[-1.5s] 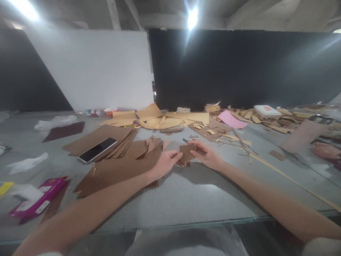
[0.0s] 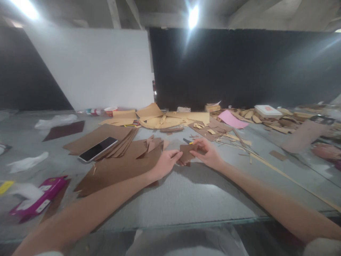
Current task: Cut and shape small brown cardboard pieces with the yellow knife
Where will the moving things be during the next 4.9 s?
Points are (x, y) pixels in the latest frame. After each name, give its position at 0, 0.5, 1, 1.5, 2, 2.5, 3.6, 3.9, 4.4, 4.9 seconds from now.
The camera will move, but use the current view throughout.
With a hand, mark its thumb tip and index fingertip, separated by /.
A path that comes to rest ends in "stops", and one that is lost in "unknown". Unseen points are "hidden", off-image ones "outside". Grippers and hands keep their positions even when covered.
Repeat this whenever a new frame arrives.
left hand: (184, 152)/(185, 160) (184, 152)/(184, 161) (184, 152)/(184, 160) (184, 153)/(184, 160) (184, 151)/(184, 159) (183, 151)/(185, 158) (181, 153)/(183, 156) (180, 149)/(183, 153) (184, 154)/(186, 153) (183, 154)/(182, 153)
right hand: (191, 152)/(193, 146) (193, 150)/(192, 143) (194, 148)/(191, 145) (191, 150)/(190, 147) (191, 150)/(192, 147) (189, 153)/(191, 153) (193, 148)/(193, 150) (190, 155)/(190, 160) (187, 151)/(189, 152) (188, 151)/(191, 156)

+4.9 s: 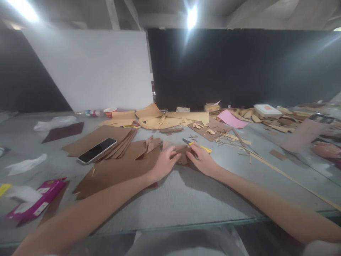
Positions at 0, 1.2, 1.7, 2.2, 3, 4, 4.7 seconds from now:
brown cardboard scrap: hidden hidden hidden hidden (187, 140) (185, 152) (187, 145)
left hand: (182, 154)/(182, 153) (183, 152)/(183, 153) (183, 153)/(184, 151) (178, 149)/(177, 152) (174, 146)/(171, 150) (175, 145)/(175, 152) (178, 150)/(179, 154)
right hand: (187, 152)/(190, 156) (186, 149)/(191, 158) (186, 149)/(190, 159) (187, 147)/(192, 157) (191, 143)/(194, 147) (185, 153)/(187, 158) (192, 144)/(194, 149)

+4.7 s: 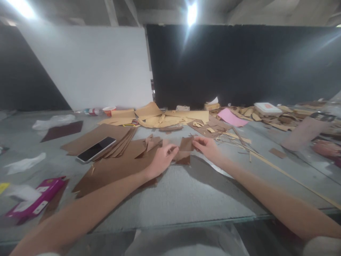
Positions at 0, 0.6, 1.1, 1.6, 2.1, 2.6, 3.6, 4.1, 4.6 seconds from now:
yellow utility knife: (196, 144) (196, 144) (196, 144) (195, 145) (191, 152) (196, 160) (198, 166) (205, 172) (215, 186)
small brown cardboard piece: (178, 154) (171, 154) stops
brown cardboard scrap: (187, 144) (206, 137) (207, 138) (208, 139) stops
left hand: (178, 148)/(178, 152) (174, 155)/(174, 146) (181, 163)/(187, 159) (174, 168)/(183, 167) (178, 176)/(188, 167) (176, 172)/(187, 169) (179, 172)/(186, 171) stops
right hand: (191, 142)/(193, 148) (212, 136)/(211, 139) (213, 137)/(212, 141) (203, 142)/(205, 142) (203, 161)/(194, 150) (204, 175)/(196, 162) (205, 177)/(197, 165) (211, 185)/(202, 171) (222, 197)/(210, 178)

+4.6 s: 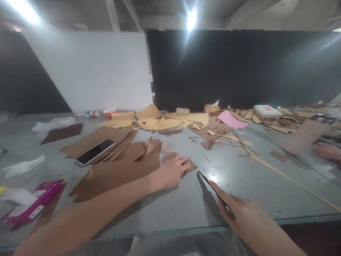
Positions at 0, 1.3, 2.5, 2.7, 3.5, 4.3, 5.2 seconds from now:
yellow utility knife: (214, 191) (212, 154) (213, 156) (213, 156) (194, 153) (189, 157) (192, 159)
small brown cardboard piece: (169, 156) (169, 156) (177, 157) stops
small brown cardboard square: (190, 166) (185, 172) (190, 170) stops
left hand: (178, 173)/(186, 172) (172, 172)/(185, 178) (173, 170)/(183, 163) (169, 159)/(182, 155) (176, 161)/(180, 162) (182, 160)/(182, 161) (180, 159)/(179, 163)
right hand: (223, 202)/(211, 181) (202, 169)/(200, 165) (216, 160)/(212, 150) (214, 159)/(211, 152) (201, 157)/(193, 151) (196, 164)/(188, 154) (200, 165)/(191, 157)

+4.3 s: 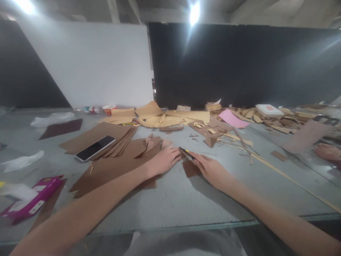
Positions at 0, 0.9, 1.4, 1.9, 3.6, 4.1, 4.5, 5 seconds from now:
yellow utility knife: (190, 156) (193, 157) (198, 160) (206, 157) (194, 145) (197, 145) (195, 149) (189, 151)
left hand: (182, 158)/(183, 159) (181, 158)/(179, 161) (181, 158)/(180, 162) (180, 156)/(180, 161) (171, 164)/(181, 157) (172, 157)/(179, 155) stops
right hand: (197, 162)/(189, 153) (200, 164)/(191, 155) (207, 169)/(197, 159) (221, 168)/(205, 156) (196, 151)/(194, 144) (200, 149)/(194, 143) (197, 152)/(193, 148) (195, 158)/(187, 149)

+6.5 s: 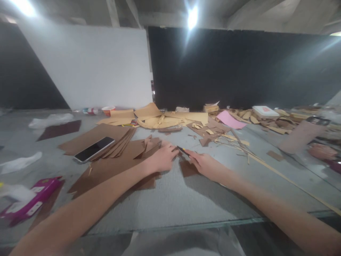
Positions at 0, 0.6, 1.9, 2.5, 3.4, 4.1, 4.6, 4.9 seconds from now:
yellow utility knife: (188, 153) (188, 155) (190, 157) (190, 159) hidden (189, 142) stops
left hand: (170, 160)/(178, 158) (170, 162)/(178, 157) (170, 161)/(181, 155) (171, 162)/(179, 157) (176, 159)/(178, 156) (177, 152)/(178, 157) (184, 155)/(180, 159) (183, 155)/(182, 156)
right hand: (192, 159)/(185, 151) (193, 161)/(186, 154) (198, 166)/(189, 155) (196, 169)/(188, 158) unknown

